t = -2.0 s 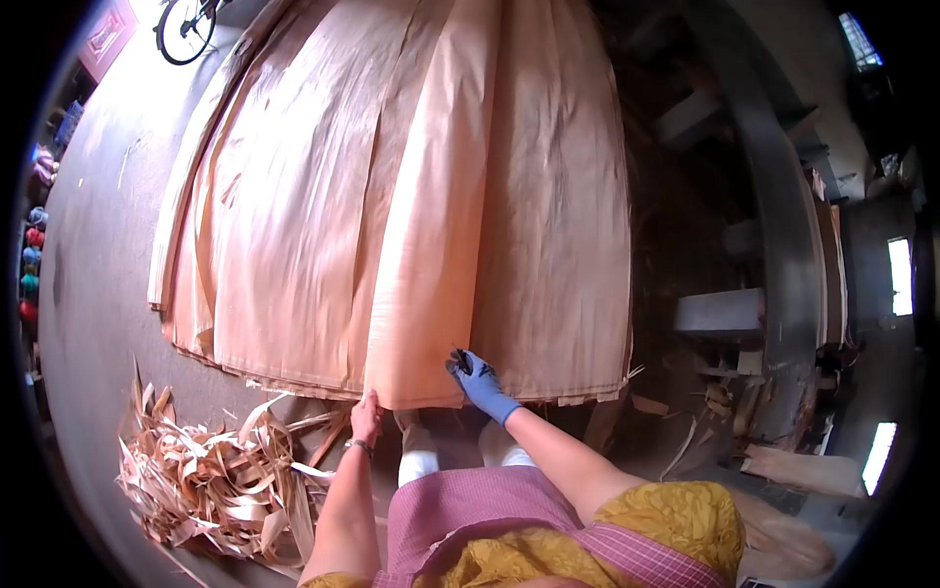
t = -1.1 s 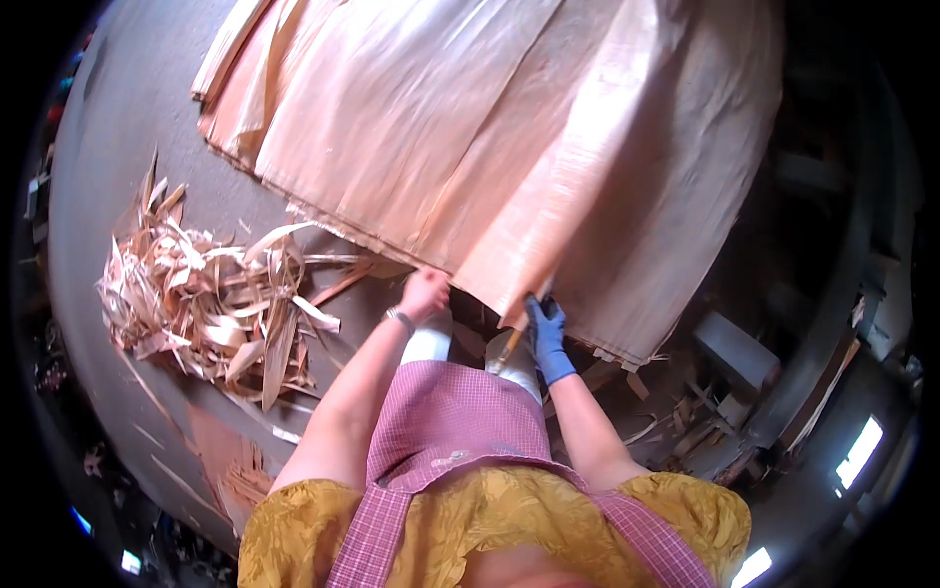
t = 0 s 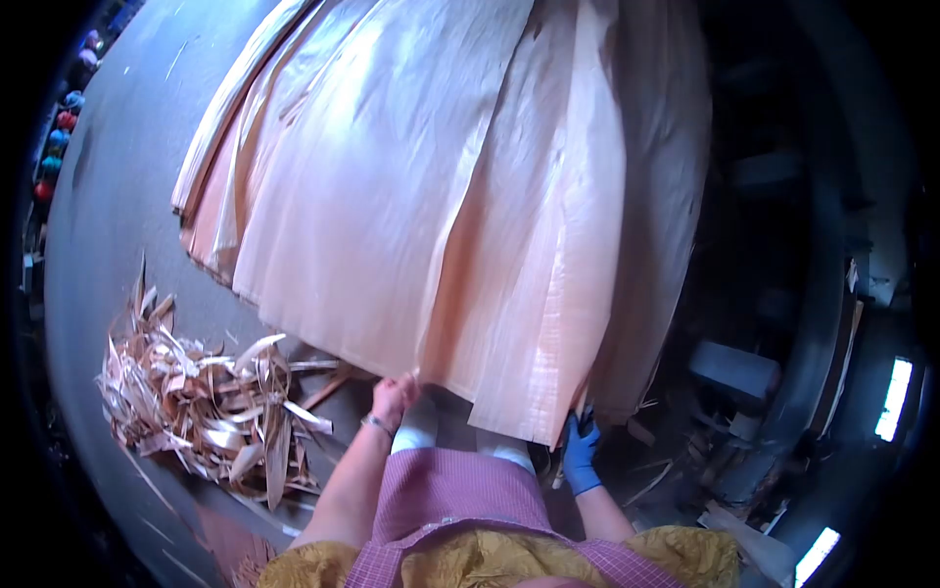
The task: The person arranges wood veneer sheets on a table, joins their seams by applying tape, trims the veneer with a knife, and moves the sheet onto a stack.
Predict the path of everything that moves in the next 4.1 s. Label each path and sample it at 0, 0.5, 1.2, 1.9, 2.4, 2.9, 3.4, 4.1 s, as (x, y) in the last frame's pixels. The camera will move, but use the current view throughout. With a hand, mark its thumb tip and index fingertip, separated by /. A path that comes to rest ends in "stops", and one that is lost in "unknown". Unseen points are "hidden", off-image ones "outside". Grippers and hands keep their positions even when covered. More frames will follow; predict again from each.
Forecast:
wide wood veneer sheet: (551, 235) (548, 225) (522, 215) (657, 113) (707, 275) (808, 354) (842, 439) (871, 411)
narrow wood veneer sheet: (374, 198) (403, 196) (438, 190) (740, 290) (776, 315) (819, 413) (832, 443) (863, 406)
long thin bamboo stick: (560, 470) hidden hidden hidden hidden hidden (755, 540) (812, 496)
small metal knife: (583, 412) (543, 423) hidden hidden hidden hidden hidden (834, 466)
left hand: (411, 375)/(411, 383) (333, 342)/(339, 354) (356, 335)/(350, 329) (621, 388)/(624, 381) (679, 373)/(665, 329) (759, 437)/(774, 407) (827, 464)/(842, 444) (859, 431)/(868, 412)
right hand: (569, 416)/(579, 412) (526, 423)/(539, 423) (498, 427)/(508, 424) (554, 427)/(561, 426) (628, 450)/(616, 448) (705, 493)/(696, 488) (783, 511)/(781, 502) (828, 472)/(827, 467)

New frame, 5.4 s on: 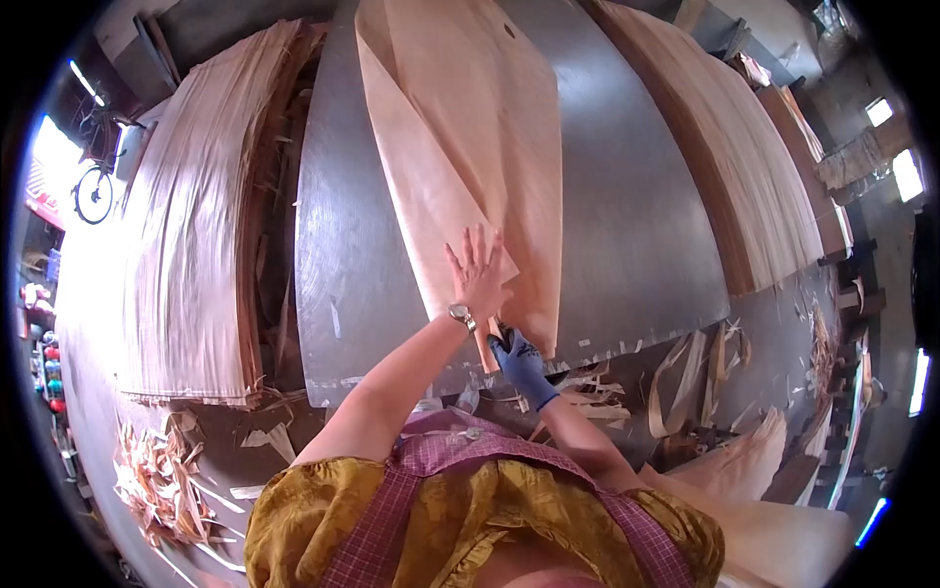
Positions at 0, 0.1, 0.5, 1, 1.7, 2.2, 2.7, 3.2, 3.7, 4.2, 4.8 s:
wide wood veneer sheet: (499, 147) (507, 150) (499, 137) (528, 147) (546, 131) (581, 147) (575, 159) (562, 141) (574, 148) (572, 198) (558, 214)
narrow wood veneer sheet: (419, 176) (421, 179) (408, 180) (368, 162) (380, 159) (442, 169) (427, 189) (422, 172) (434, 172) (427, 232) (425, 290)
small metal knife: (501, 335) (509, 337) (523, 331) (588, 310) (650, 287) (677, 308) hidden hidden hidden hidden hidden
left hand: (508, 291)/(497, 231) (490, 279)/(477, 229) (377, 286)/(388, 286) (317, 316)/(325, 320) (304, 323)/(311, 322) (357, 335)/(361, 345) (359, 370)/(366, 376) (358, 341)/(365, 348) (364, 341)/(370, 351) (366, 345)/(372, 358) (369, 356)/(379, 367)
right hand: (493, 340)/(505, 339) (497, 341)/(507, 345) (508, 334)/(509, 335) (653, 295)/(636, 315) (642, 284)/(638, 284) (667, 305)/(673, 305) (666, 323)/(674, 319) (658, 285)/(666, 280) (666, 289)/(674, 290) (664, 293)/(672, 290) (659, 297)/(672, 291)

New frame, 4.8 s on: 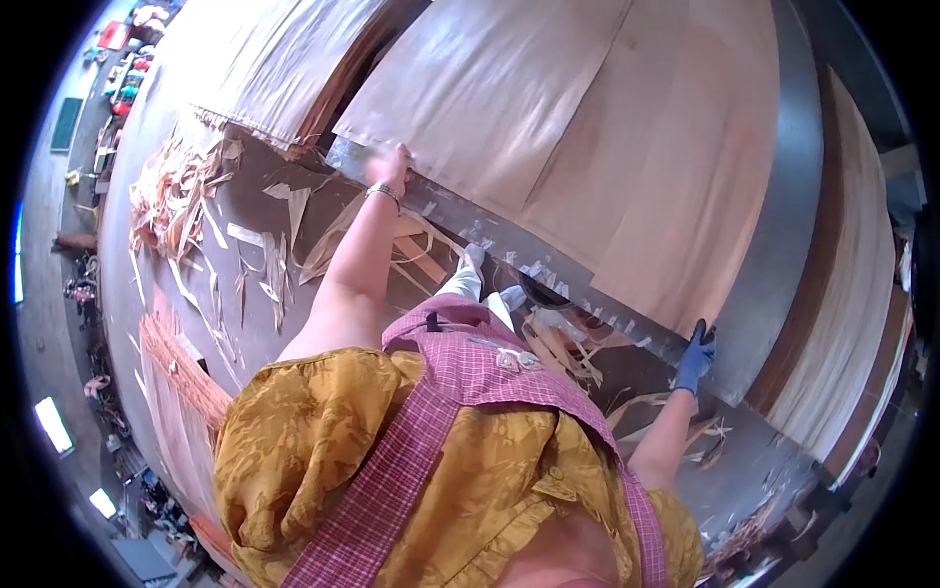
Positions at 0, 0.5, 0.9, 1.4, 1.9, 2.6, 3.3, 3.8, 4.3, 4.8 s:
wide wood veneer sheet: (668, 154) (670, 166) (677, 157) (698, 132) (694, 137) (710, 126) (728, 125) (719, 120) (751, 149) (751, 149)
narrow wood veneer sheet: (477, 88) (487, 89) (505, 69) (532, 37) (537, 40) (591, 6) stops
long thin bamboo stick: hidden hidden hidden hidden hidden hidden (705, 367) (719, 371) (748, 415) (756, 412)
left hand: (402, 145)/(404, 161) (404, 150)/(405, 167) (416, 145)/(409, 165) (501, 203)/(494, 219) (512, 214)/(502, 228) (543, 224)/(554, 182) stops
right hand: (699, 320)/(713, 329) (699, 329)/(707, 338) (702, 320)/(710, 328) (702, 321)/(709, 330) (698, 325)/(703, 335) (705, 340)/(708, 346) (658, 347)/(659, 354) (674, 338)/(666, 341) (700, 417)/(696, 424) (701, 396)/(698, 401)

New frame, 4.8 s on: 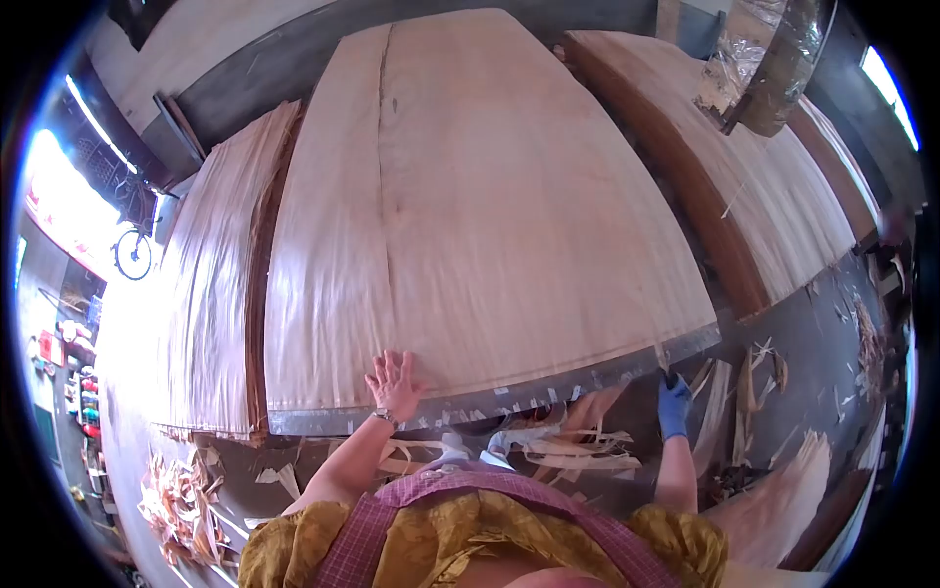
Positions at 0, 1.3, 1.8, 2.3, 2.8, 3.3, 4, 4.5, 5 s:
long thin bamboo stick: (658, 350) (561, 243) stops
small metal knife: hidden hidden hidden (807, 350) (654, 421) (589, 449) hidden hidden hidden
white tape strip: hidden (810, 79) (839, 204) (769, 422) (651, 480) (636, 414) (539, 428) (459, 440) (385, 445)

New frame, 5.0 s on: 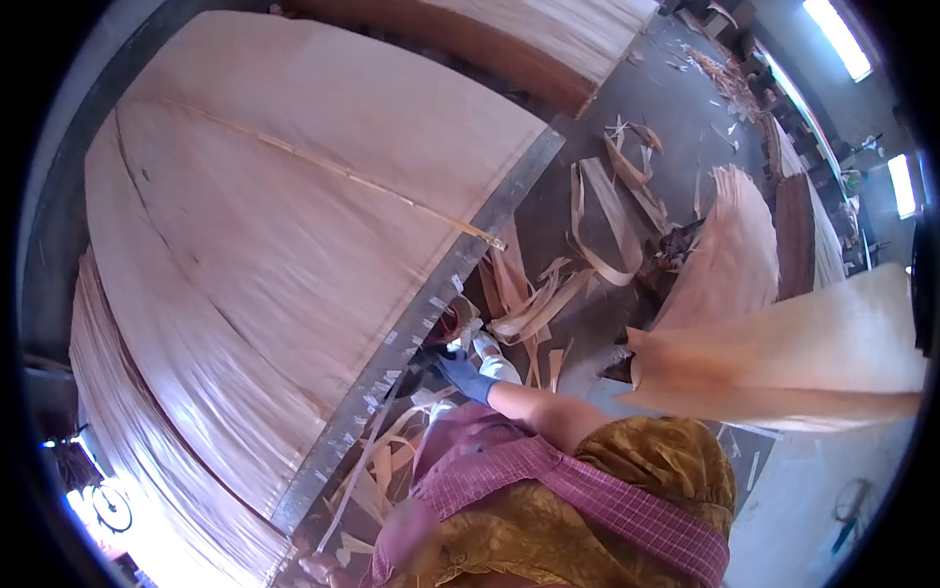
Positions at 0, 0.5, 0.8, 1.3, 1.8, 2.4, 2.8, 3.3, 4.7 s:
small metal knife: hidden hidden hidden (306, 440) (304, 360) (278, 333) (234, 310) (190, 267) (208, 511)
white tape strip: (360, 463) (389, 417) (356, 483) (309, 463) (338, 400) (334, 369) (282, 362) (244, 317) (188, 472)
left hand: (318, 530)/(316, 530) (369, 478)/(353, 478) (287, 524)/(281, 528) (295, 457)/(294, 454) (279, 386)/(276, 390) (316, 405)/(294, 387) (238, 348)/(222, 332) (225, 329)/(211, 312) (214, 474)/(200, 457)
right hand: (431, 372)/(424, 357) (389, 478)/(371, 468) (443, 430)/(437, 420) (307, 447)/(308, 444) (297, 375)/(309, 379) (278, 341)/(286, 331) (235, 324)/(243, 326) (190, 279)/(197, 270) (212, 515)/(204, 509)

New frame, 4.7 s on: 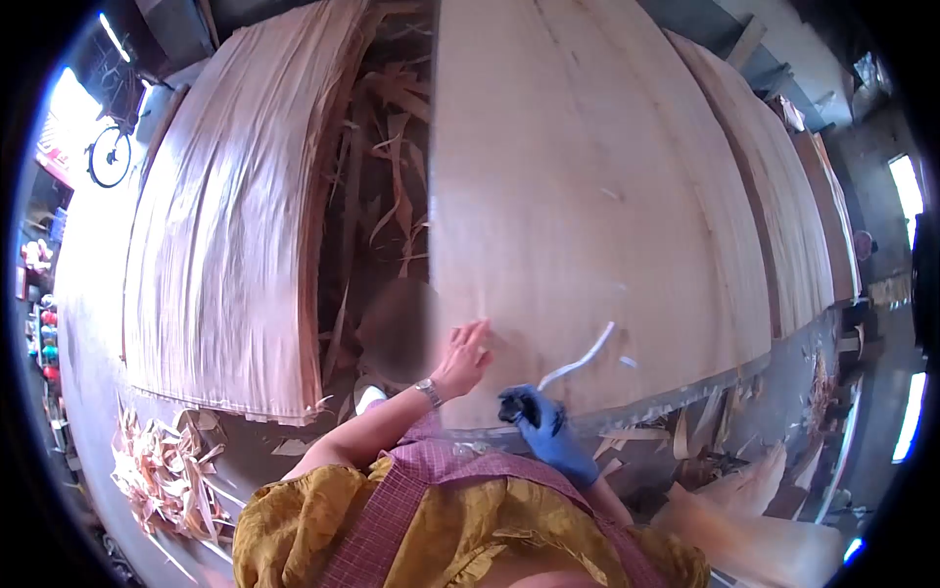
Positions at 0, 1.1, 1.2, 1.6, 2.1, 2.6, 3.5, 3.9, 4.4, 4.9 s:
small metal knife: (514, 404) (520, 94) (536, 87) (570, 99) (570, 105) (533, 44) outside outside outside outside
white tape strip: (580, 360) (485, 124) (485, 110) (521, 95) (527, 93) (510, 28) outside outside outside outside
left hand: (490, 355)/(485, 323) (446, 92)/(459, 83) (468, 80)/(481, 71) (548, 70)/(568, 68) (564, 85)/(573, 90) (527, 24)/(540, 22) outside outside stops
right hand: (517, 412)/(509, 397) (514, 89)/(511, 94) (530, 80)/(524, 85) (569, 89)/(563, 96) (566, 99)/(562, 103) (531, 44)/(532, 44) outside outside outside outside

